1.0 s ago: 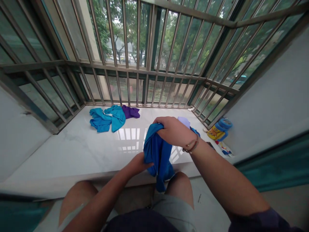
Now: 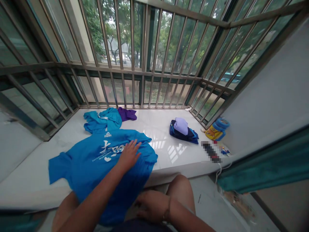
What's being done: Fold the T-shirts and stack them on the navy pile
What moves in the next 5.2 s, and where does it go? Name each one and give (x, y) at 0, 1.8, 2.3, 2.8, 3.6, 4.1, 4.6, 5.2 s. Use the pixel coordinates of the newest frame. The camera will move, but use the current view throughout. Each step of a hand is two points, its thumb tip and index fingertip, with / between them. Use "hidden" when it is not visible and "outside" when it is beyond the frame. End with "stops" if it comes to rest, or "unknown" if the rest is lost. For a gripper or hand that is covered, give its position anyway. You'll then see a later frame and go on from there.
blue T-shirt with white print: (104, 169) (139, 210) (120, 184) (130, 187) (137, 151) (136, 155) (135, 158) (137, 155)

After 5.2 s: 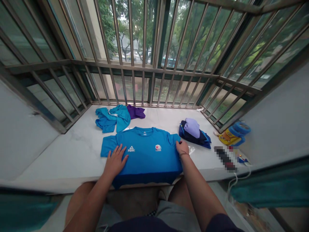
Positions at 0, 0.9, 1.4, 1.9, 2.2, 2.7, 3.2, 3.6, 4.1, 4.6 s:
left hand: (126, 155)/(126, 147) (125, 152)/(125, 147) (125, 147)/(124, 141) (125, 156)/(125, 156) (128, 157)/(127, 152) unknown
right hand: (177, 140)/(177, 142) (158, 159)/(159, 150) stops

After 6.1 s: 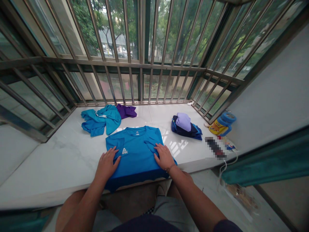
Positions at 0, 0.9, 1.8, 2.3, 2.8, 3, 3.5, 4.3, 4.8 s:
right hand: (155, 154)/(153, 149) (155, 154)/(153, 149) (155, 154)/(153, 149) (155, 154)/(153, 149) (155, 154)/(153, 149) (155, 155)/(154, 149) (155, 134)/(157, 131) (172, 162)/(169, 161) (160, 153)/(158, 148)

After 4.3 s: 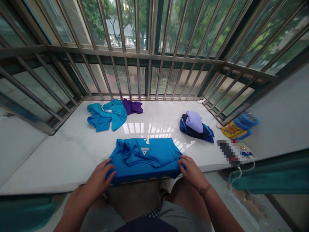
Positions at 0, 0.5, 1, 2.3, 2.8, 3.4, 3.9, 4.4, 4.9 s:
blue T-shirt with white print: (145, 159) (144, 160) (144, 159) (146, 161) (147, 149) (147, 156) (146, 159) (153, 162) (148, 152)
left hand: (115, 171)/(115, 168) (116, 152)/(121, 151) (117, 152)/(116, 147) (124, 146)/(125, 139) (123, 122)/(123, 121) (112, 176)/(113, 166) unknown
right hand: (180, 164)/(177, 163) (166, 153)/(164, 148) (170, 149)/(173, 149) (172, 146)/(168, 138) (171, 123)/(170, 121) (181, 175)/(181, 175) (181, 170)/(180, 172) (192, 159)/(192, 159) (177, 145)/(182, 142)

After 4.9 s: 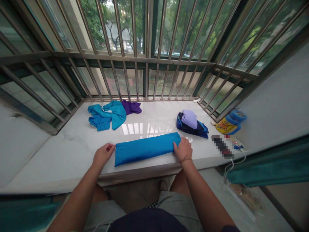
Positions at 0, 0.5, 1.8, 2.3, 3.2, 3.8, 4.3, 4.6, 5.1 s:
blue T-shirt with white print: (147, 148) (163, 146) (191, 115) (194, 115) (194, 116) (230, 105) (200, 125) stops
folded lavender garment: (189, 119) (189, 119) (189, 119) (189, 119) (187, 121) (217, 106) (196, 113) (185, 118) (185, 118)
left hand: (116, 145)/(114, 149) (116, 146)/(113, 151) (115, 147)/(113, 152) (115, 147)/(112, 152) (115, 147)/(112, 152) (116, 147)/(113, 152) (115, 146)/(113, 152) (115, 146)/(113, 151) (121, 132)/(120, 131)
right hand: (174, 141)/(179, 138) (184, 136)/(188, 134) (196, 103)/(196, 103) (189, 113)/(192, 113) (184, 122)/(189, 118) (222, 93)/(229, 96) (176, 115)/(180, 117) (167, 142)/(169, 136) (158, 152)/(160, 144)

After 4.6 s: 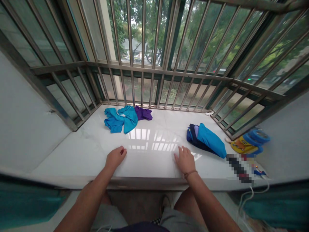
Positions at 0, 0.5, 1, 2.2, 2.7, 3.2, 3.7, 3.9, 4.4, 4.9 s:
turquoise T-shirt: (128, 117) (130, 117) (133, 123) (132, 141) (149, 191) (201, 213) (152, 169) (147, 161) (147, 156) (166, 160)
left hand: (125, 150)/(122, 154) (131, 136)/(131, 135) (139, 144)/(139, 144) (136, 190)/(135, 190) (127, 167)/(138, 168) (134, 155)/(133, 156) unknown
right hand: (176, 153)/(178, 147) (166, 163)/(168, 154) (167, 163)/(169, 154) (134, 179)/(136, 175) (183, 217)/(166, 208) (273, 224)/(242, 201) outside outside/(180, 227) (172, 170)/(173, 162) (201, 177)/(202, 170)

